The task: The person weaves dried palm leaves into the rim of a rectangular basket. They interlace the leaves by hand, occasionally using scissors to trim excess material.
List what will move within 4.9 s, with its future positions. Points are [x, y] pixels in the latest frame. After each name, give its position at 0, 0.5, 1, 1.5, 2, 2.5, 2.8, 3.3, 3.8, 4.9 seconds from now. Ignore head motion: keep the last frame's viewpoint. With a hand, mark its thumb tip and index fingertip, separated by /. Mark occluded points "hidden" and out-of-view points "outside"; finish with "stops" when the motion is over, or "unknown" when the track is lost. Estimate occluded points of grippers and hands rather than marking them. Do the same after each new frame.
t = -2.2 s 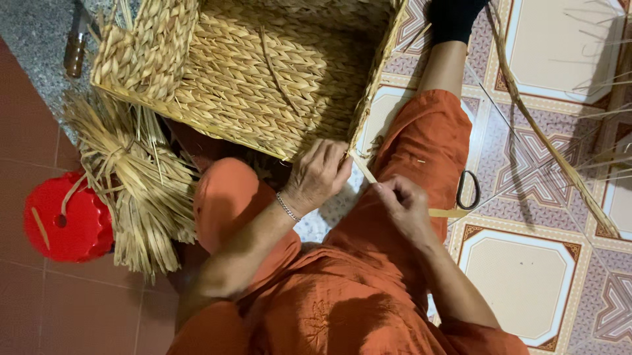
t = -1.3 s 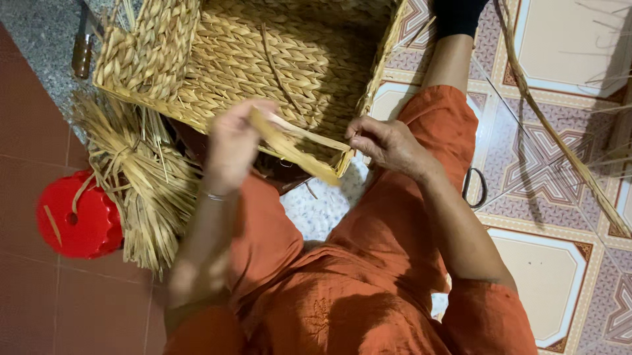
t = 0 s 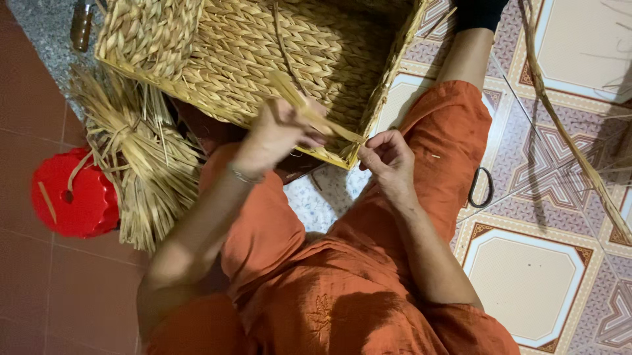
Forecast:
flat dried palm leaf strip: [294, 99] [334, 98] [342, 111] [335, 119] [412, 192] [420, 200] [388, 174] [407, 202] [385, 185] [248, 68]
left hand: [307, 101]/[315, 107] [357, 142]/[354, 134] [360, 147]/[359, 132] [360, 154]/[362, 144] [360, 158]/[359, 141] [360, 156]/[351, 157] [359, 161]/[350, 164] [358, 157]/[349, 161] [360, 163]/[352, 151] [222, 38]/[186, 13]
right hand: [363, 149]/[372, 146] [364, 150]/[372, 148] [364, 157]/[368, 148] [369, 156]/[372, 157] [464, 226]/[465, 223] [478, 233]/[482, 222] [393, 170]/[389, 168] [379, 181]/[387, 189] [392, 190]/[388, 189] [363, 152]/[374, 132]

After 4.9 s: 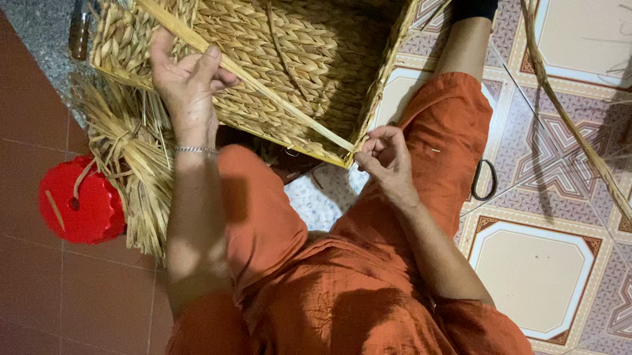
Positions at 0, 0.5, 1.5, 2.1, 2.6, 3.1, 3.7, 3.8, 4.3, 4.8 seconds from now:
flat dried palm leaf strip: [242, 75] [263, 90] [333, 140] [333, 154] [329, 153] [418, 193] [411, 183] [411, 187] [405, 206] [339, 217]
left hand: [215, 46]/[179, 22] [204, 47]/[204, 42] [349, 145]/[347, 138] [348, 148]/[344, 143] [349, 155]/[349, 143] [355, 163]/[353, 149] [348, 159]/[344, 157] [349, 162]/[343, 159] [350, 152]/[343, 157] [347, 158]/[340, 150]
right hand: [359, 154]/[369, 135] [360, 151]/[371, 149] [359, 154]/[366, 150] [361, 154]/[365, 149] [367, 164]/[367, 162] [486, 227]/[487, 225] [368, 163]/[374, 164] [365, 164]/[375, 170] [368, 178]/[376, 186] [344, 181]/[340, 183]

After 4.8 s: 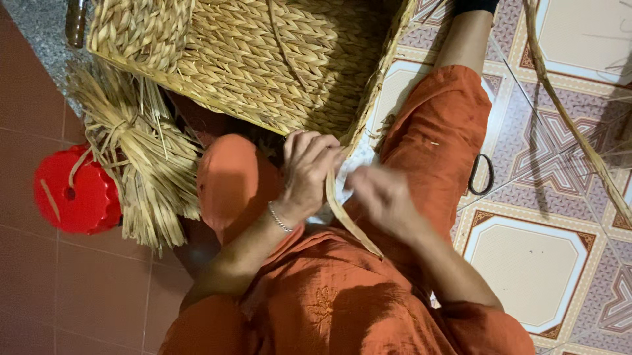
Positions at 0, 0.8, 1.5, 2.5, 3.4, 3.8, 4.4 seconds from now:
flat dried palm leaf strip: [341, 215] [232, 120] [270, 125] [340, 135] [337, 133] [340, 135] [412, 195]
left hand: [350, 154]/[343, 146] [143, 91]/[120, 73] [263, 107]/[269, 96] [343, 141]/[343, 132] [341, 146]/[338, 135] [342, 144]/[341, 127] [346, 153]/[345, 148]
right hand: [348, 179]/[344, 181] [354, 147]/[364, 128] [356, 146]/[364, 140] [358, 147]/[363, 142] [357, 153]/[356, 145] [353, 156]/[352, 152] [478, 239]/[478, 239]

